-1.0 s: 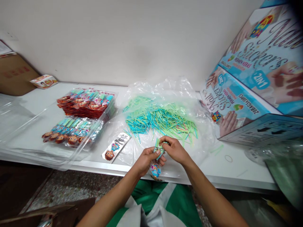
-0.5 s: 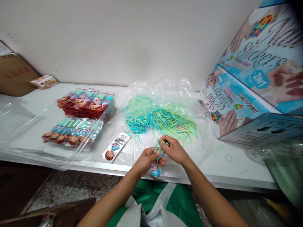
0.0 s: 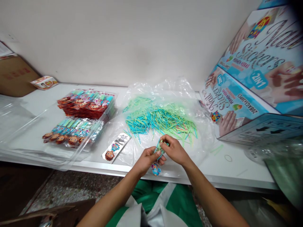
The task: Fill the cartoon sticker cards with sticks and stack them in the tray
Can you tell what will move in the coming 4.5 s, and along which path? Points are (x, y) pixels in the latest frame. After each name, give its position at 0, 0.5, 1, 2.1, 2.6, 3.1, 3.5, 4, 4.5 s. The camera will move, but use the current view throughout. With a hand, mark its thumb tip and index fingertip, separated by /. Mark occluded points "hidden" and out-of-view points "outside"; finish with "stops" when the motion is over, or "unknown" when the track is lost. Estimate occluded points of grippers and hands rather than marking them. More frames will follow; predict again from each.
cartoon sticker card filled with sticks: (157, 159) (151, 149) (150, 148) (81, 133) stops
empty cartoon sticker card: (116, 147) (116, 147) (116, 147) (116, 147) (119, 145) (116, 147) (141, 150) (149, 154) (143, 153)
left hand: (161, 152)/(163, 154) (155, 150)/(155, 144) (153, 154)/(151, 139) (81, 123)/(75, 115) (119, 139)/(116, 135) (115, 138)/(112, 139) (140, 142)/(138, 137) (152, 146)/(149, 148) (145, 145)/(145, 147)
right hand: (161, 143)/(160, 144) (160, 146)/(159, 134) (159, 146)/(159, 132) (162, 142)/(161, 136) (157, 147)/(155, 143) (161, 147)/(158, 143) (148, 148)/(148, 147) (164, 146)/(164, 148) (164, 136)/(165, 136)

